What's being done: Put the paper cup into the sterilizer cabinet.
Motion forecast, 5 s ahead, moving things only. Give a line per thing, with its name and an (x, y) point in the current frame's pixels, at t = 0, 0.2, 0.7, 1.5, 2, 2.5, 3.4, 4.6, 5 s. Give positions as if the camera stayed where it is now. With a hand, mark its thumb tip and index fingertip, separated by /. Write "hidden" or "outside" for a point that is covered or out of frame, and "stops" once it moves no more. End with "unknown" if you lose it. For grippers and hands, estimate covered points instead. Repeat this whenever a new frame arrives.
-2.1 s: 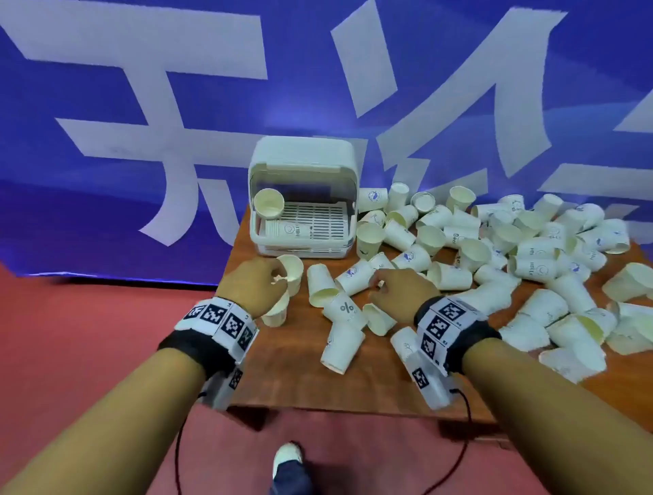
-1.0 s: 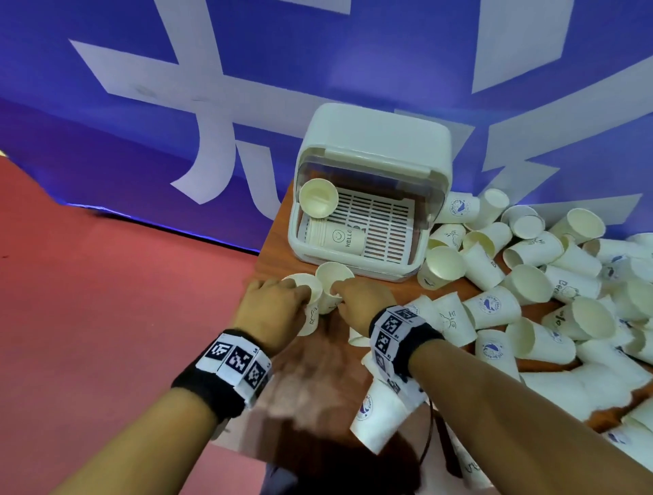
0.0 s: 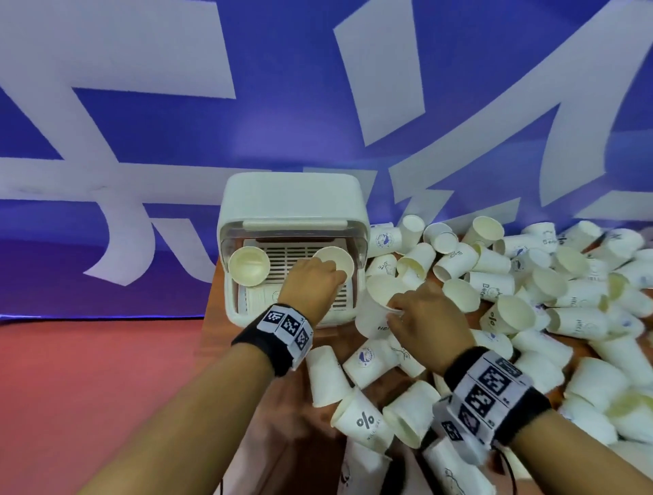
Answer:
white paper cup with small print: (377, 304) (384, 296) (388, 295) (334, 261) (333, 248) (331, 246) (328, 257) stops
white paper cup: (326, 376) (326, 376) (326, 376) (326, 376) (326, 376) (326, 376) (326, 376) (327, 360) (331, 378)
left hand: (335, 280)/(337, 278) (331, 278)/(335, 273) (330, 269)/(336, 264) (297, 292)/(297, 288) (297, 285)/(298, 281) (296, 301)/(296, 299) (298, 301)/(299, 299) (322, 392)/(337, 383) (285, 415)/(305, 395)
right hand: (390, 314)/(397, 319) (395, 308)/(397, 309) (399, 322)/(406, 320) (360, 318)/(343, 301) (355, 303)/(342, 291) (346, 289)/(333, 272) (331, 273)/(326, 264) (384, 348)/(386, 336) (381, 356)/(384, 350)

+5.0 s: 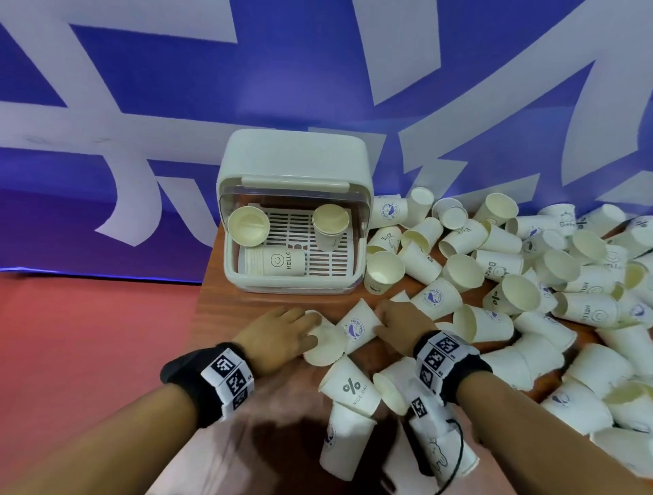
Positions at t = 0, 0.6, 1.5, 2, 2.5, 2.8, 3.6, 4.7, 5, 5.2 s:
white paper cup: (323, 342) (309, 257) (325, 214) (334, 236) (322, 239) (322, 239) hidden hidden hidden hidden
paper cup with blue logo: (357, 326) (366, 312) (394, 314) (392, 309) (350, 234) (338, 226) (334, 240) stops
paper cup with percent sign: (350, 385) (350, 385) (350, 385) (350, 385) (350, 385) (350, 385) (350, 385) (342, 324) (329, 309) (324, 283)
paper cup with smiley print: (398, 384) (398, 384) (398, 384) (398, 384) (398, 384) (398, 384) (398, 384) (391, 387) (382, 359) (382, 332)
left hand: (275, 372)/(296, 355) (303, 285)/(300, 284) (319, 242)/(322, 232) (323, 252)/(336, 243) (309, 248)/(311, 241) (283, 254)/(291, 243) (317, 338)/(319, 331) (339, 322)/(335, 314) (326, 307)/(323, 300) (319, 280)/(318, 273)
right hand: (375, 325)/(379, 320) (383, 319)/(381, 309) (411, 322)/(415, 318) (407, 317)/(410, 311) (363, 281)/(354, 264) (358, 280)/(345, 263) (371, 274)/(361, 261) (415, 401)/(403, 394) (417, 410)/(408, 390) (396, 353)/(395, 344)

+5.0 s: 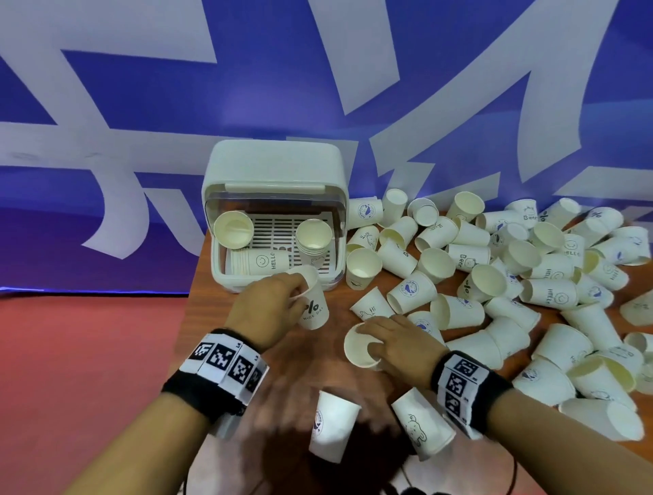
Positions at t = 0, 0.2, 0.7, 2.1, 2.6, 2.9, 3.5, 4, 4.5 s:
paper cup with percent sign: (309, 298) (303, 273) (307, 217) (317, 230) (304, 233) hidden hidden hidden hidden
paper cup with smiley print: (363, 345) (360, 318) (373, 281) (368, 261) (319, 214) (320, 228) (317, 234) stops
paper cup with blue logo: (334, 426) (334, 426) (334, 426) (334, 426) (334, 426) (334, 426) (334, 426) (335, 428) (319, 345)
left hand: (306, 296)/(304, 290) (299, 272)/(298, 265) (309, 241)/(304, 244) (302, 241)/(306, 234) (276, 244)/(280, 240) (265, 255)/(269, 252) (312, 335)/(317, 332) (337, 405)/(345, 388) (312, 347)/(313, 344)
right hand: (397, 390)/(387, 372) (373, 336)/(372, 328) (387, 309)/(387, 297) (379, 284)/(381, 275) (331, 251)/(330, 242) (338, 256)/(329, 248) (356, 273)/(344, 262) (390, 296)/(381, 287) (370, 301)/(358, 286)

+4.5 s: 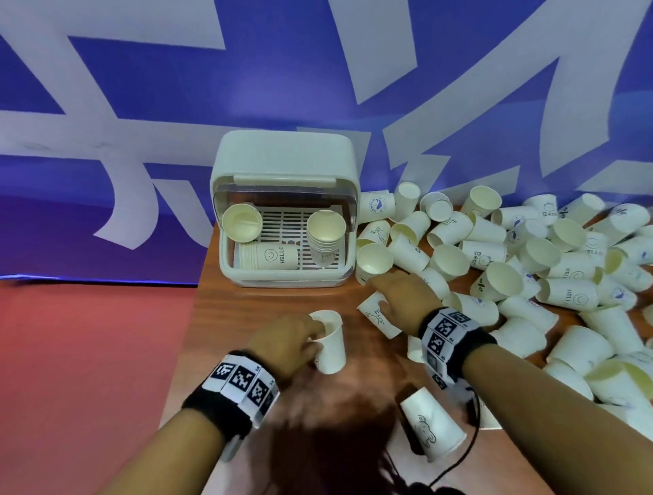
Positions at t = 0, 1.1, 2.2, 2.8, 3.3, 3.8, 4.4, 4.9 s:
paper cup with blue logo: (328, 341) (314, 208) (331, 221) (332, 227) (319, 227) hidden hidden hidden
paper cup with bear drawing: (380, 314) (385, 258) (398, 252) (384, 242) (340, 218) (329, 225) (334, 230) (334, 230)
paper cup with rabbit drawing: (432, 423) (432, 423) (432, 423) (432, 423) (432, 423) (432, 423) (432, 423) (413, 398)
left hand: (320, 344)/(321, 341) (312, 239)/(310, 236) (303, 260)/(313, 254) (325, 247)/(334, 235) (263, 254)/(272, 239) (266, 267)/(276, 253) (347, 344)/(356, 330) (422, 475)/(432, 468)
right hand: (381, 299)/(368, 283) (390, 274)/(404, 283) (405, 268)/(410, 273) (393, 251)/(397, 264) (353, 255)/(341, 246) (346, 251)/(326, 232) (433, 309)/(423, 296) (486, 350)/(471, 340)

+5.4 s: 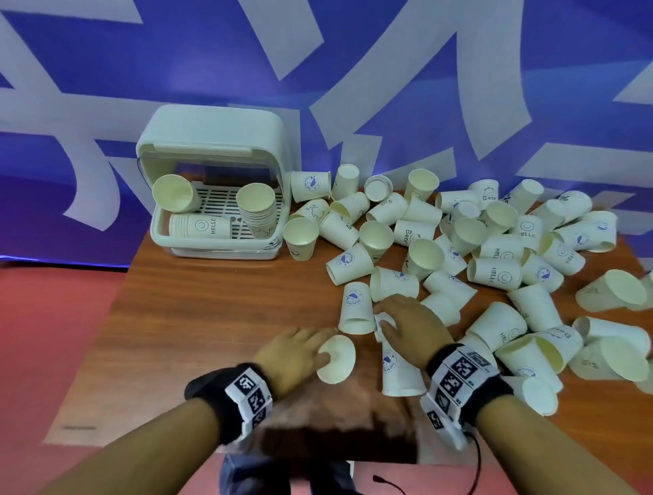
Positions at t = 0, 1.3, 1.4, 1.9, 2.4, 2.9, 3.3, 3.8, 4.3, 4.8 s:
paper cup with rabbit drawing: (336, 358) (221, 231) (216, 216) (217, 171) (244, 178) (257, 196) (247, 197) (247, 197) hidden hidden
paper cup with blue logo: (356, 307) (315, 294) (304, 286) (292, 223) (311, 203) (322, 198) (284, 185) (258, 185) (254, 192) (255, 195)
left hand: (291, 397)/(314, 373) (208, 250)/(215, 252) (204, 232)/(212, 236) (200, 197)/(205, 193) (221, 211)/(228, 207) (244, 211)/(255, 211) (207, 210)/(222, 212) (161, 215)/(178, 217) (185, 224)/(200, 227) (264, 257)/(274, 257)
right hand: (380, 320)/(371, 308) (335, 286)/(327, 278) (324, 277)/(317, 279) (307, 237)/(302, 229) (312, 220)/(314, 215) (321, 208)/(325, 213) (287, 214)/(275, 201) (265, 213)/(252, 204) (269, 213)/(252, 201) (349, 241)/(340, 221)

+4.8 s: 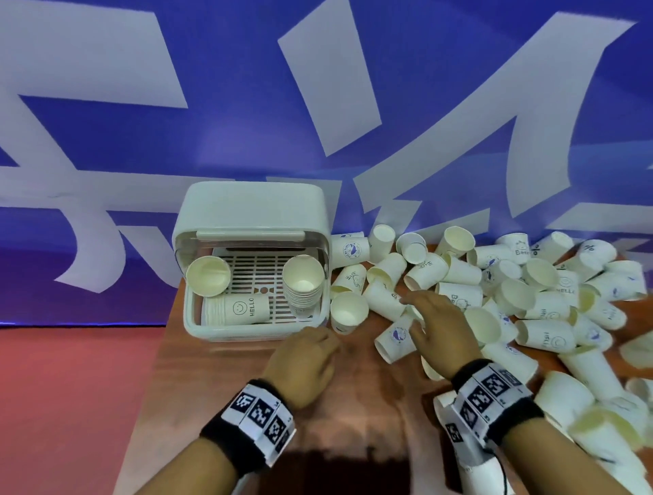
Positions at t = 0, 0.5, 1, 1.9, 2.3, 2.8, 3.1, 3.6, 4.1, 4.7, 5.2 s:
white paper cup with dark print: (348, 311) (349, 308) (359, 315) (289, 246) (302, 254) (305, 267) (302, 272) (296, 272) (296, 251) stops
white paper cup: (425, 307) (426, 307) (423, 307) (427, 297) (417, 285) (412, 290) (409, 292) (390, 288) (381, 285) (329, 290) (302, 299)
left hand: (331, 359)/(336, 352) (349, 325)/(356, 312) (355, 340)/(362, 332) (285, 279)/(287, 278) (293, 291)/(297, 287) (291, 290)/(304, 285) (295, 292)/(303, 285) (292, 293)/(295, 284) (289, 265)/(303, 246) (269, 314)/(284, 278) (237, 353)/(248, 336)
right hand: (415, 328)/(402, 304) (437, 329)/(431, 309) (430, 322)/(421, 306) (438, 334)/(436, 324) (433, 320)/(425, 307) (433, 324)/(420, 310) (429, 324)/(417, 311) (408, 321)/(397, 306) (396, 313)/(385, 301) (342, 320)/(331, 318) (319, 324)/(307, 320)

